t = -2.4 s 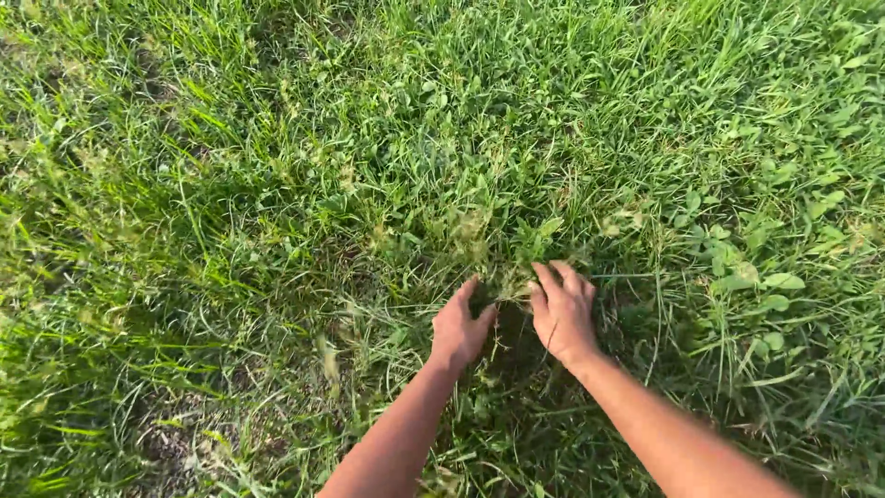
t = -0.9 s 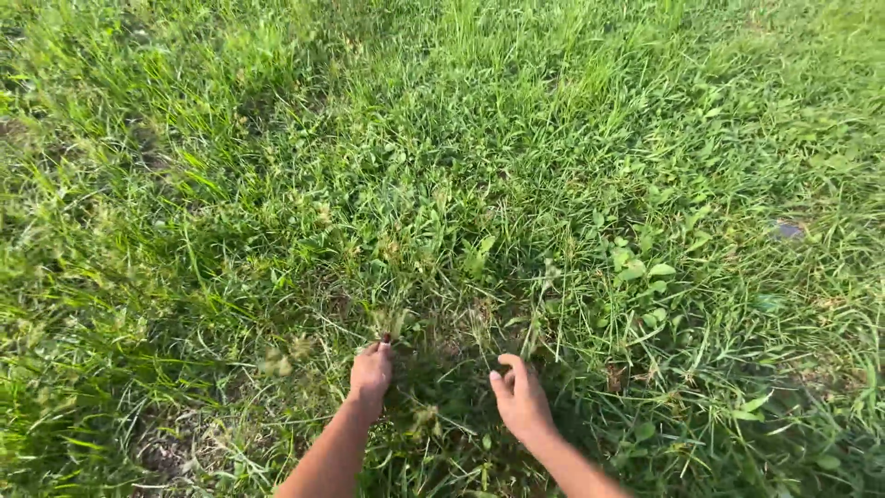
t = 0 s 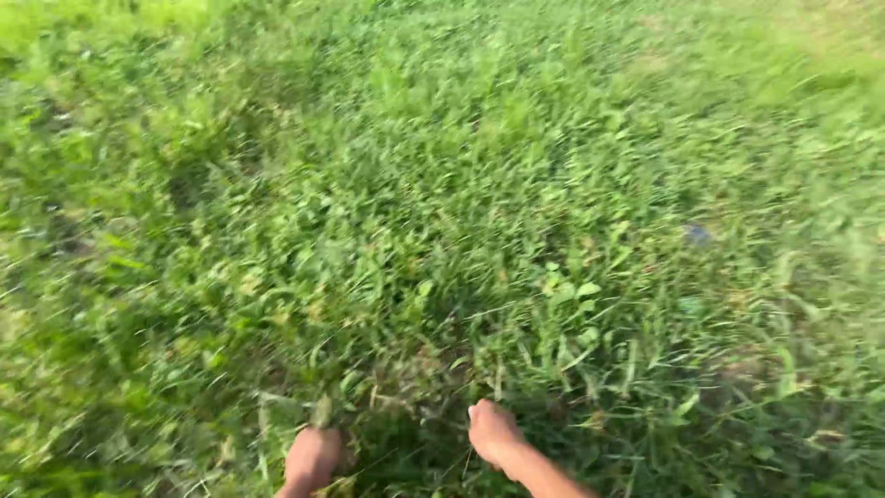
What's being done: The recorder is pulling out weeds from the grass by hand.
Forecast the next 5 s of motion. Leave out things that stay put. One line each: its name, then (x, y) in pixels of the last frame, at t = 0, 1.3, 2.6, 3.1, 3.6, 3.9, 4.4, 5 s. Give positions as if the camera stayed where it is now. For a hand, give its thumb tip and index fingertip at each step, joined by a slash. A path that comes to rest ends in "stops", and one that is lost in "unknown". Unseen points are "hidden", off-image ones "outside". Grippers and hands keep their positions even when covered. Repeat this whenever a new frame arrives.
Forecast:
thin grass stem: hidden hidden (809, 337) (788, 421) (831, 409) (801, 396) hidden hidden
left hand: (354, 435)/(346, 442) (792, 409)/(771, 387) (760, 407)/(751, 389) (773, 416)/(762, 425) (795, 398)/(793, 426) (745, 368)/(763, 384) (654, 361)/(659, 383) outside
right hand: (474, 398)/(482, 415) (816, 404)/(799, 409) (830, 349)/(811, 332) (810, 428)/(787, 418) (847, 355)/(859, 397) (844, 364)/(848, 398) (872, 407)/outside outside

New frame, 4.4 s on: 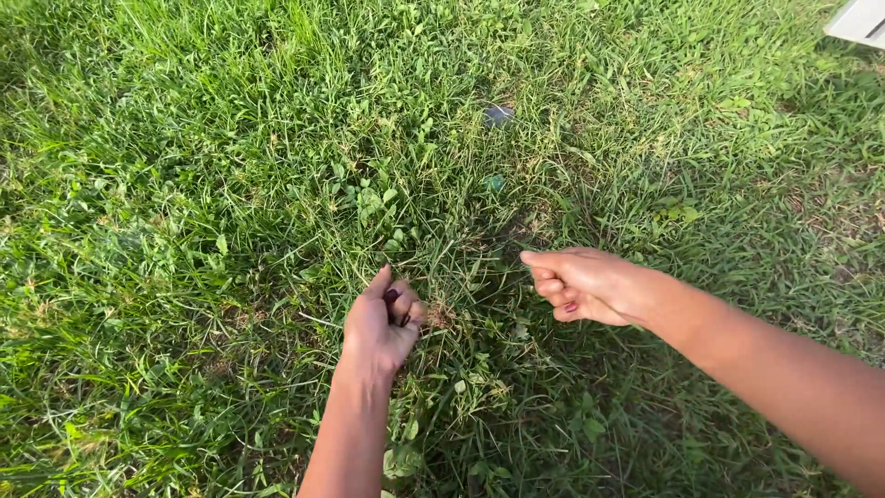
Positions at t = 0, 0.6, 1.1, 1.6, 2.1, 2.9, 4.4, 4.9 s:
left hand: (383, 270)/(387, 288) (586, 380)/(588, 346) (512, 325)/(506, 328) (515, 303)/(519, 288) (503, 304)/(514, 313) (502, 305)/(500, 318) (514, 281)/(509, 301) (526, 293)/(526, 271)
right hand: (521, 256)/(549, 279) (596, 381)/(578, 372) (564, 348)/(572, 363) (541, 292)/(532, 306) (538, 291)/(519, 292) (507, 308)/(521, 309) (547, 225)/(552, 225) (649, 304)/(625, 301)

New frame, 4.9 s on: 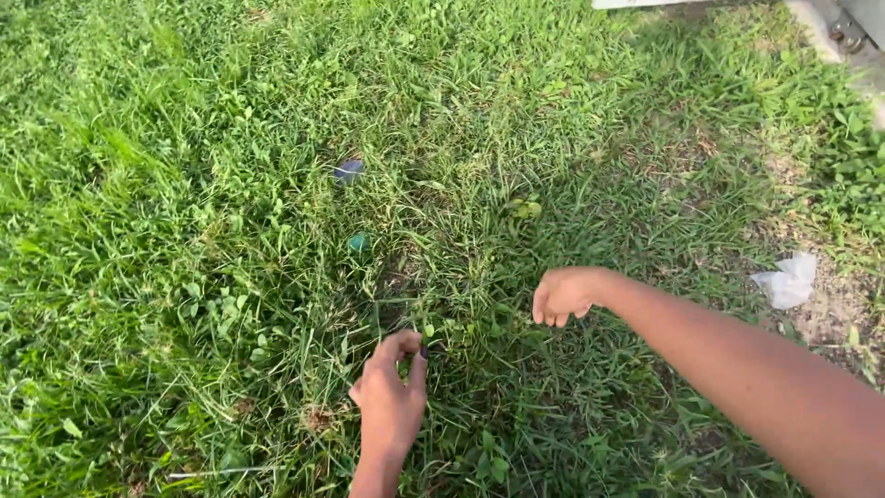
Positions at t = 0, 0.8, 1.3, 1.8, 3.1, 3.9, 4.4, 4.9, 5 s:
left hand: (421, 360)/(413, 338) (494, 335)/(500, 337) (460, 347)/(470, 352) (438, 322)/(440, 314) (437, 316)/(437, 325) (396, 330)/(404, 348) (433, 338)/(427, 326) (465, 344)/(462, 328) (465, 343)/(464, 327)
right hand: (548, 312)/(530, 315) (521, 331)/(520, 338) (509, 318)/(505, 321) (458, 331)/(453, 336) (452, 315)/(468, 339) (470, 311)/(468, 329) (514, 330)/(486, 311) (507, 356)/(505, 356) (499, 369)/(499, 372)

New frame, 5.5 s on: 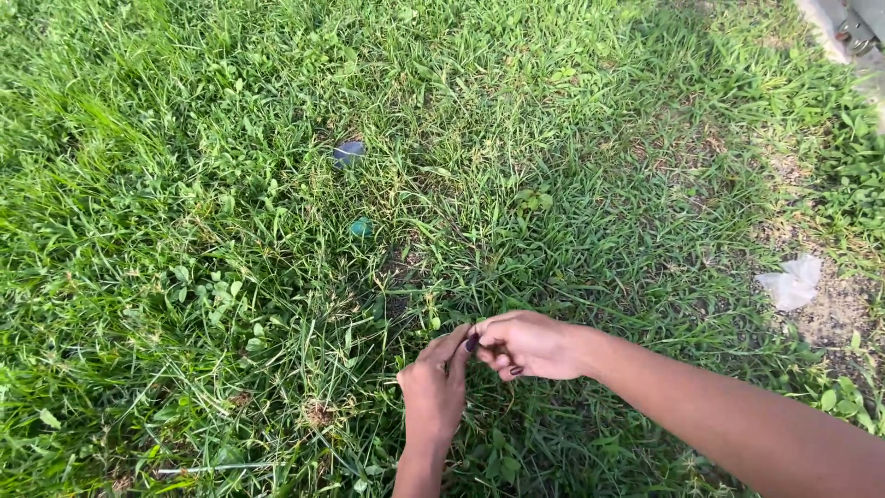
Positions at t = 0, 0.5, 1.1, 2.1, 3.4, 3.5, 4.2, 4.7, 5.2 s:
small green weed sprig: hidden hidden hidden hidden (477, 348) (474, 348) (473, 344) (473, 337) (434, 353)
left hand: (464, 346)/(462, 326) (453, 355)/(465, 332) (457, 329)/(460, 317) (424, 350)/(415, 326) (437, 367)/(429, 356) (436, 356)/(424, 340) (460, 343)/(462, 343) (461, 351)/(464, 356) (422, 365)/(429, 358)
right hand: (480, 345)/(479, 347) (475, 342)/(460, 319) (470, 336)/(465, 332) (496, 333)/(481, 328) (510, 357)/(505, 361) (508, 350)/(508, 357) (488, 346)/(481, 355) (492, 339)/(479, 349) (459, 346)/(452, 350)

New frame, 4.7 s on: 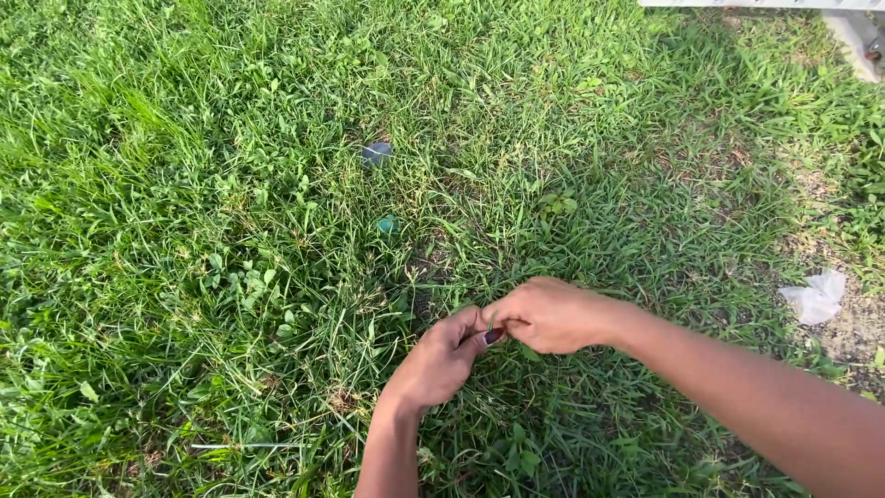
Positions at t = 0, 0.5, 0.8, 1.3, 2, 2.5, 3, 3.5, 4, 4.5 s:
small green weed sprig: (494, 325) (454, 342) (475, 315) (454, 327) hidden hidden hidden hidden hidden hidden
left hand: (482, 337)/(485, 343) (441, 353)/(448, 347) (468, 319)/(471, 325) (411, 298)/(410, 338) (433, 311)/(434, 300) (468, 315)/(475, 318) (402, 300)/(402, 334) (382, 326)/(377, 316) (407, 334)/(415, 347) (448, 329)/(444, 333)
right hand: (512, 328)/(498, 338) (479, 335)/(472, 340) (483, 315)/(491, 323) (486, 266)/(523, 292) (471, 322)/(462, 335) (481, 308)/(489, 328) (482, 287)/(516, 298) (465, 333)/(463, 335) (458, 349)/(444, 349) (469, 318)/(444, 294)

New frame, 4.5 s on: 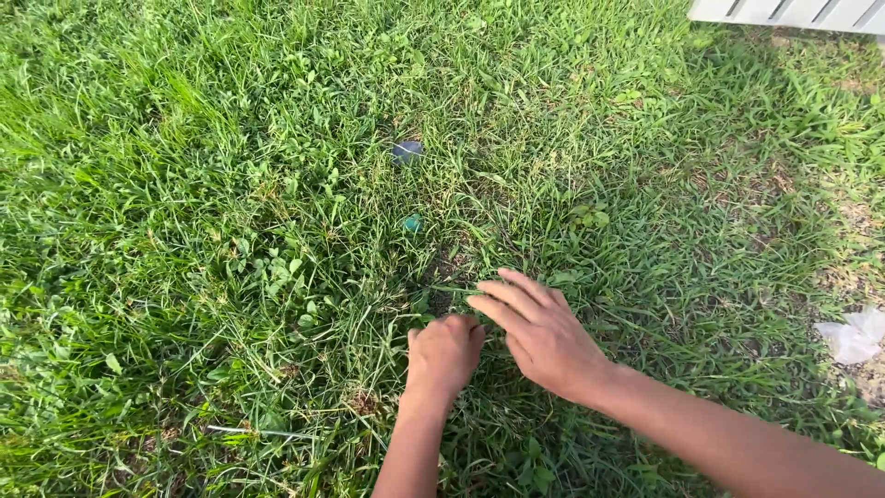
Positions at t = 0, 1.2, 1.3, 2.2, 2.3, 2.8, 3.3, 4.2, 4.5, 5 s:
left hand: (477, 329)/(472, 333) (487, 321)/(486, 317) (493, 310)/(492, 319) (494, 306)/(490, 317) (493, 317)/(495, 306) (491, 328)/(489, 333) (493, 301)/(495, 334) (425, 319)/(417, 309) (484, 307)/(494, 299) (493, 265)/(497, 257)
right hand: (506, 319)/(483, 294) (509, 314)/(514, 319) (505, 304)/(517, 326) (509, 284)/(502, 334) (512, 286)/(506, 332) (510, 329)/(513, 354) (503, 314)/(506, 336) (500, 353)/(483, 355) (559, 324)/(544, 322) (546, 235)/(548, 228)

